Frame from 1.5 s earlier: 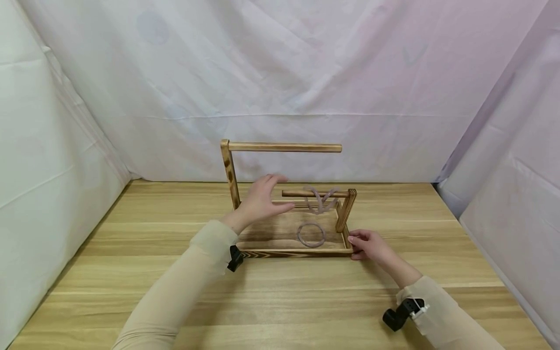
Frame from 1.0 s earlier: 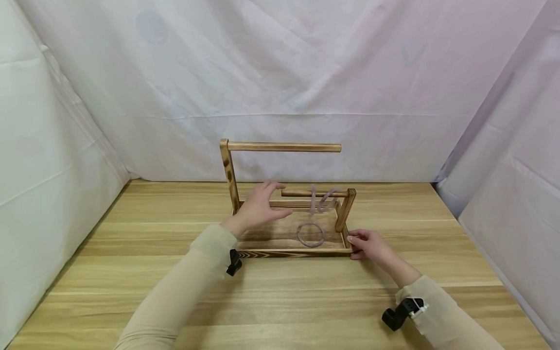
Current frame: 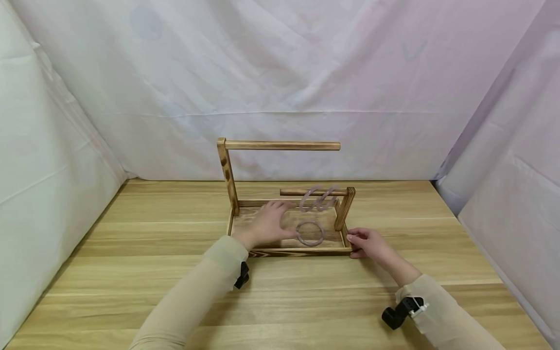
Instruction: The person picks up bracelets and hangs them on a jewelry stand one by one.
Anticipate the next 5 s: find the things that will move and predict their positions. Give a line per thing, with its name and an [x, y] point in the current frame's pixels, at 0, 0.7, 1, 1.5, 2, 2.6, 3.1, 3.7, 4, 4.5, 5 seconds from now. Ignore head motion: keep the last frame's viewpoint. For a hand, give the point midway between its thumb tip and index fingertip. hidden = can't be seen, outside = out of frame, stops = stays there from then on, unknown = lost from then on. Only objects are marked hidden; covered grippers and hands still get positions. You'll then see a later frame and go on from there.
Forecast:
pale purple bangle bracelet: [309, 233] [309, 233] [309, 233] [309, 233] [310, 233] [307, 232] [302, 228] [295, 223] [290, 220] [285, 215] [280, 209]
left hand: [299, 221] [309, 229] [315, 231] [321, 232] [322, 235] [316, 232] [310, 230] [302, 224] [298, 220] [292, 216] [286, 210]

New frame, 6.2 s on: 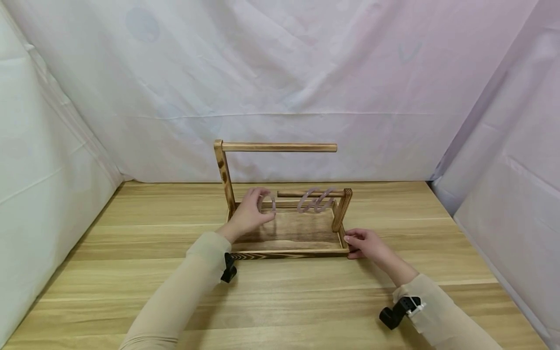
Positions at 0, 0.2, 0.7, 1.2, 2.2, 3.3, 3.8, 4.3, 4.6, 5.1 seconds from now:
pale purple bangle bracelet: [267, 204] [266, 203] [265, 201] [266, 199] [268, 196] [280, 190] [283, 190] [288, 190] stops
left hand: [273, 203] [272, 203] [271, 200] [270, 199] [272, 194] [285, 187] [289, 187] [294, 187] stops

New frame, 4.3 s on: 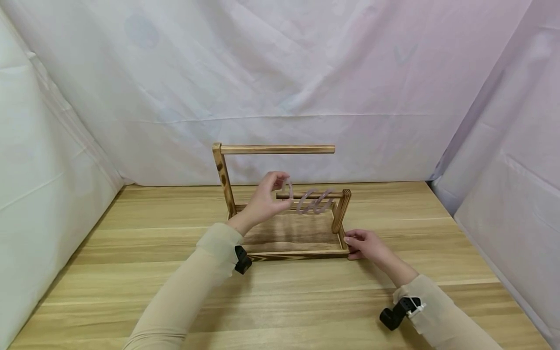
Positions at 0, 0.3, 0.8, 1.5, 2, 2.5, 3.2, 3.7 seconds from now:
pale purple bangle bracelet: [287, 192] [288, 191] [290, 192] [291, 195] [292, 196] [293, 198] stops

